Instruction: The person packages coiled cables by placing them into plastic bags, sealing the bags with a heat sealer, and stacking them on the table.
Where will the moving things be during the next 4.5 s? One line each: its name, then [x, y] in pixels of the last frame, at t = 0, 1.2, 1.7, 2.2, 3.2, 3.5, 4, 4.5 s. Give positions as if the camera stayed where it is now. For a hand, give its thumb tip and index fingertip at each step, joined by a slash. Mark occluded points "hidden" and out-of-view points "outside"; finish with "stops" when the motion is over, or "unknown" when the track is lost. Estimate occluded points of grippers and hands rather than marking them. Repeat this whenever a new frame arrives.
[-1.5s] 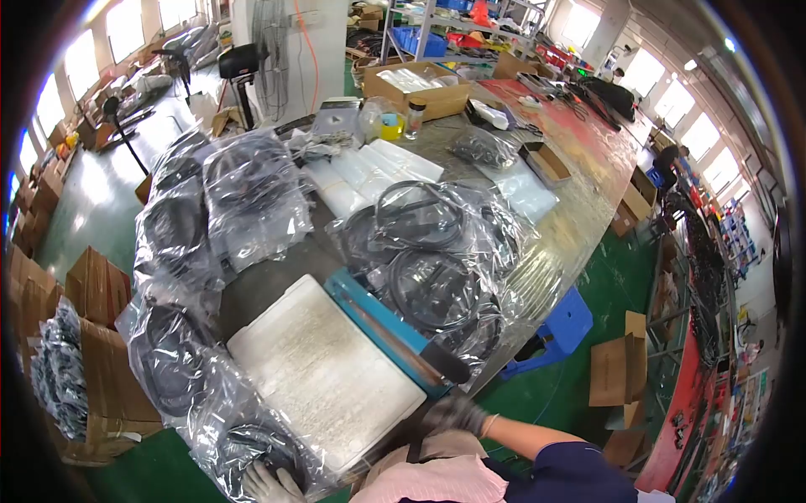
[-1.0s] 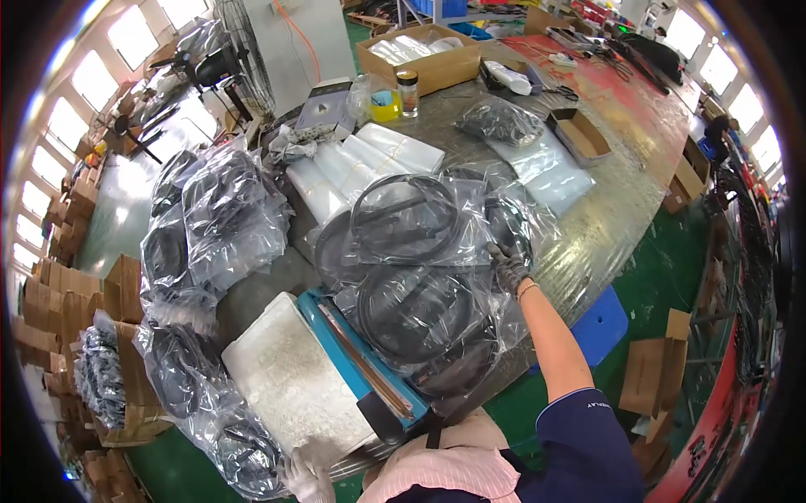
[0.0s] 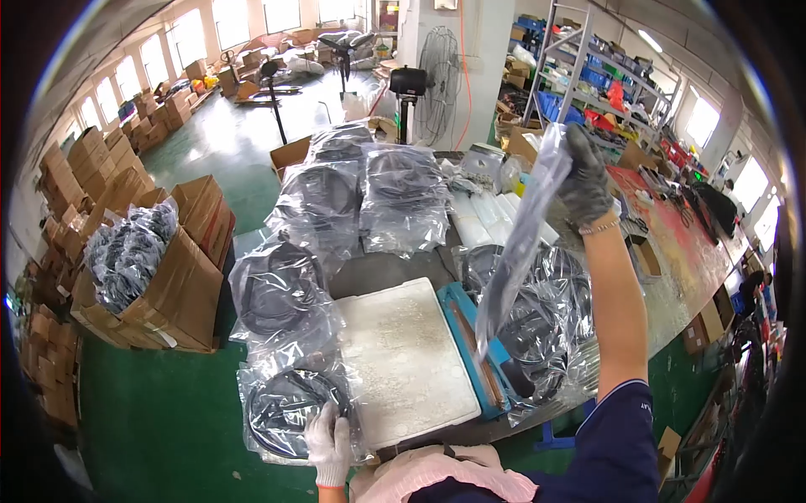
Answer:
bagged black coiled cable: [514, 258] [396, 400] [414, 383] [431, 365] [424, 354] [416, 356] [418, 359] [426, 360]
teal heat sealer: [476, 350] [476, 350] [476, 350] [476, 350] [468, 338] stops
left hand: [345, 422]/[331, 405] [321, 369]/[328, 364] [457, 328]/[449, 330] [459, 315]/[450, 319] [413, 399]/[407, 373] stops
right hand: [547, 159]/[555, 130] [485, 447]/[484, 441] [493, 418]/[494, 418] [519, 356]/[522, 335] [481, 387]/[489, 357] stops

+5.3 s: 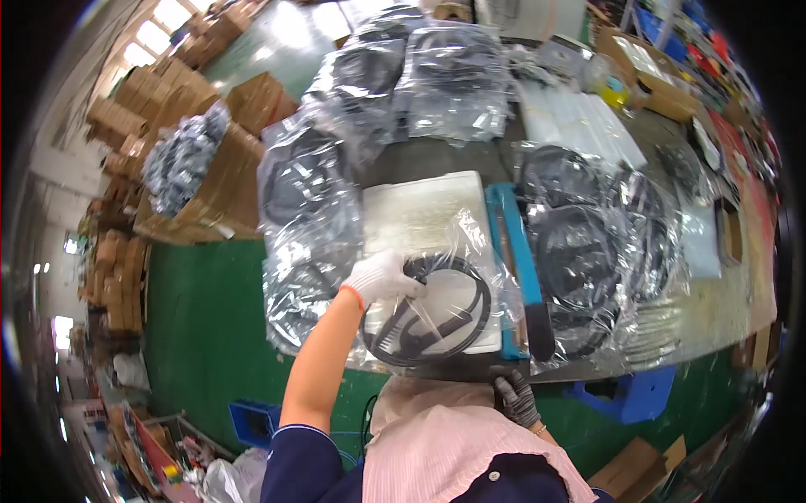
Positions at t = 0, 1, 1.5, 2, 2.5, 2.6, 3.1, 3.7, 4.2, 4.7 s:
bagged black coiled cable: [428, 308] [301, 302] [308, 305] [317, 303] [305, 301] stops
bagged black coiled cable: [576, 258] [576, 258] [576, 258] [576, 258] [576, 258] [576, 258] [576, 258] [596, 262] [593, 231] [359, 251]
left hand: [417, 295]/[408, 281] [265, 304]/[250, 286] [281, 296]/[267, 275] [283, 299]/[269, 277] [336, 326]/[321, 311] [346, 328]/[330, 315] [391, 350]/[369, 333] [382, 354]/[364, 334] [321, 318]/[297, 299] [346, 253]/[327, 203]
right hand: [499, 382]/[499, 370] [301, 324]/[291, 280] [299, 325]/[299, 283] [308, 324]/[303, 297] [622, 320]/[625, 312] [638, 300]/[641, 290] [638, 291]/[636, 276] [647, 312]/[643, 307] [659, 180]/[658, 198] [470, 213]/[520, 210]

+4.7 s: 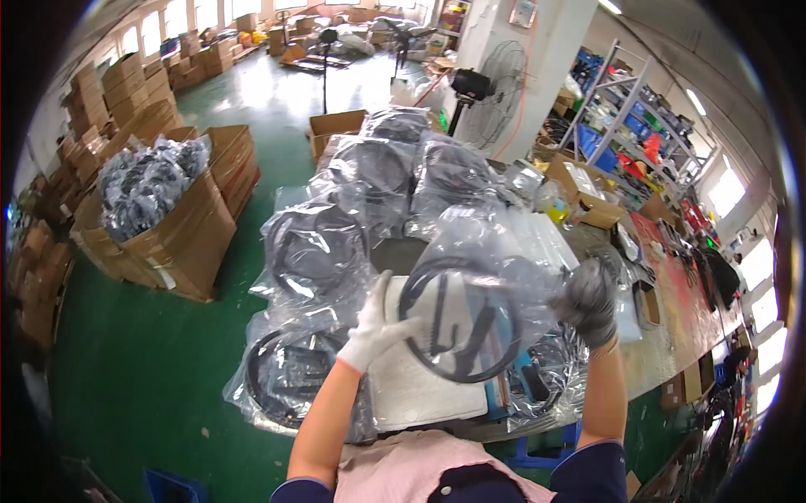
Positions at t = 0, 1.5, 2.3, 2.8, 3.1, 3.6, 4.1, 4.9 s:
bagged black coiled cable: [461, 319] [446, 387] [437, 366] [444, 362] [450, 355] [441, 362] stops
teal heat sealer: [506, 358] [506, 358] [506, 358] [492, 338] [492, 336] [490, 336] [490, 335] [500, 350]
left hand: [418, 325]/[391, 281] [371, 350]/[379, 342] [489, 311]/[479, 313] [483, 306]/[476, 306] [467, 351]/[463, 324] [438, 391]/[436, 363] [436, 389]/[436, 362] [429, 415]/[394, 404]
right hand: [540, 295]/[570, 293] [535, 427]/[524, 423] [511, 405]/[510, 402] [494, 386]/[508, 357] [495, 383]/[509, 357] [493, 384]/[507, 356] [492, 385]/[505, 357] [446, 349]/[424, 312]

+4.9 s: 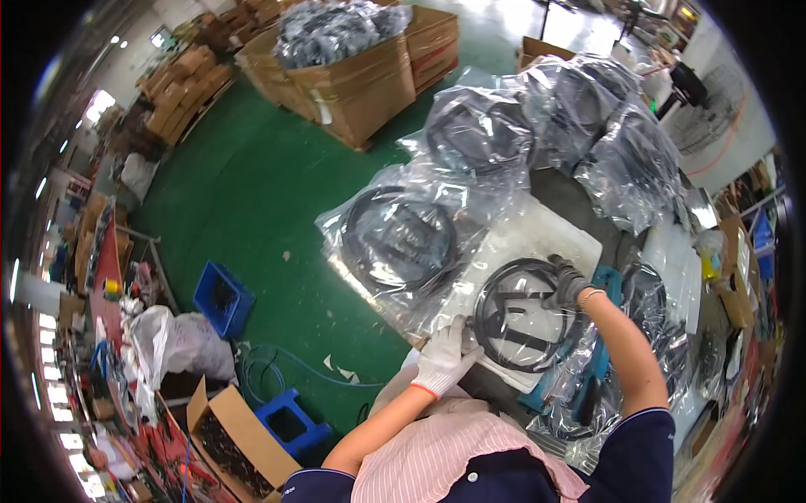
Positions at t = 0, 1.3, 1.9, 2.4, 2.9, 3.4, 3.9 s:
bagged black coiled cable: [525, 314] [408, 244] [399, 227] stops
bagged black coiled cable: [652, 400] [652, 400] [652, 400] [652, 400] [652, 405] [723, 449] [546, 320]
left hand: [481, 353]/[460, 319] [389, 208]/[393, 181] [400, 244]/[397, 221] [534, 345]/[541, 317] [585, 390]/[596, 365] [584, 374]/[607, 351] [526, 260]/[548, 251]
right hand: [544, 306]/[548, 257] [388, 256]/[411, 212] [638, 421]/[643, 406] [639, 443]/[645, 444] [661, 446]/[657, 445] unknown

